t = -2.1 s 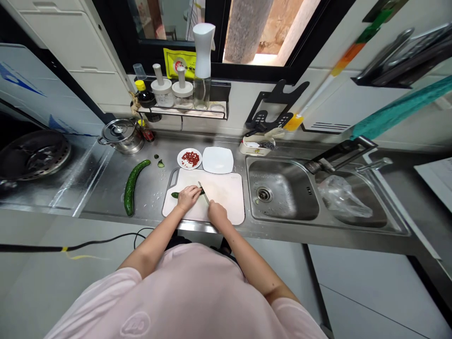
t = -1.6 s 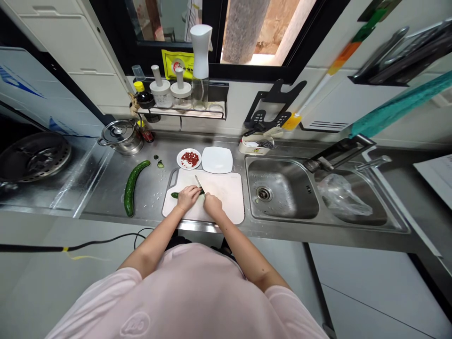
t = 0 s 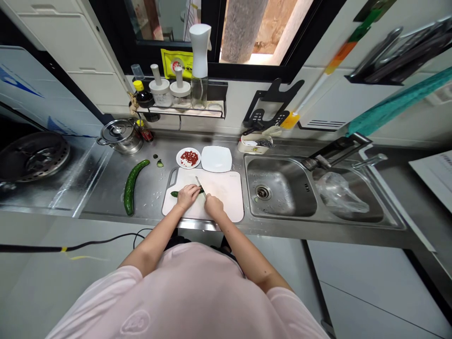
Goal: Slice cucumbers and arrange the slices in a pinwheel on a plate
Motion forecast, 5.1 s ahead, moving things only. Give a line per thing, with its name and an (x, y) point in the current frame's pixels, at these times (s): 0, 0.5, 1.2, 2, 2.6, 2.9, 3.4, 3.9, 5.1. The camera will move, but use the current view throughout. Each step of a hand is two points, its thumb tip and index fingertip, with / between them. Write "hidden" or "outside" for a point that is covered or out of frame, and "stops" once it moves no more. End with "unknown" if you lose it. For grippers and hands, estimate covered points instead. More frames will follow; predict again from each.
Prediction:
black-handled kitchen knife: (204, 192) (208, 198) (203, 192) (209, 202) (212, 203) (216, 199) (218, 197) (218, 200) (222, 199)
thin round cucumber slice: hidden hidden hidden hidden hidden hidden (208, 187) (206, 191) (183, 172)
left hand: (199, 191)/(201, 189) (199, 191)/(201, 188) (199, 191)/(201, 189) (200, 191)/(201, 189) (200, 191)/(202, 189) (198, 189)/(198, 183) (203, 186)/(202, 180) (206, 189)/(206, 187) (180, 172)/(181, 172)
right hand: (209, 202)/(208, 200) (213, 209)/(212, 208) (209, 200)/(207, 199) (215, 212)/(213, 210) (217, 211)/(216, 211) (221, 205)/(221, 204) (224, 203)/(224, 194) (223, 207)/(223, 197) (229, 209)/(229, 200)

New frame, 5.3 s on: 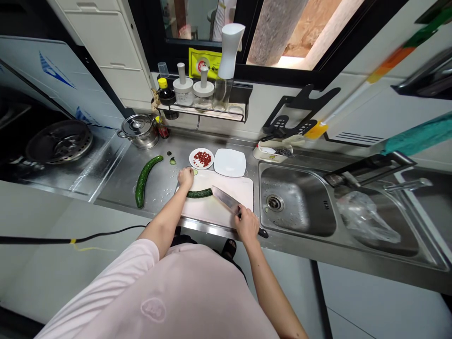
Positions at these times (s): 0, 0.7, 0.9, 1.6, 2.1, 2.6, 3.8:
black-handled kitchen knife: (232, 204) (231, 193) (224, 192) (216, 193) (217, 196) (219, 201) (215, 196)
left hand: (192, 172)/(193, 172) (206, 189)/(207, 188) (209, 191)/(209, 190) stops
right hand: (239, 216)/(240, 207) (232, 201)/(231, 203) (227, 201)/(227, 203) (221, 203)/(221, 202) (222, 207)/(221, 207) (225, 213)/(224, 213) (221, 206)/(219, 206)

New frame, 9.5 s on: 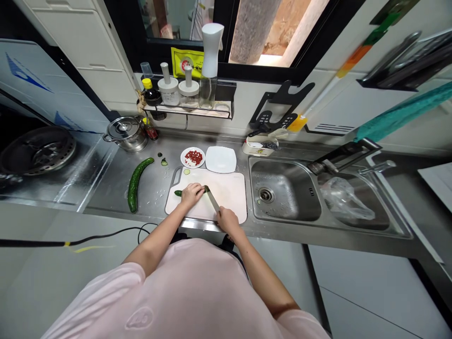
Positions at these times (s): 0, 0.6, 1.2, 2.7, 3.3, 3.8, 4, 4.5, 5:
black-handled kitchen knife: (214, 202) (218, 199) (216, 202) (221, 195) (217, 196) (211, 192) stops
small cucumber slice: (207, 188) (214, 189) (203, 186) (160, 167) (164, 162) stops
left hand: (203, 190)/(205, 189) (197, 185)/(198, 183) (208, 187)/(207, 186) (164, 167)/(161, 166) (195, 188)/(196, 186) (202, 191)/(204, 189) stops
right hand: (220, 212)/(220, 213) (221, 209)/(223, 200) (219, 212)/(221, 202) (227, 209)/(227, 203) (223, 204)/(223, 200) (217, 202)/(217, 203) stops

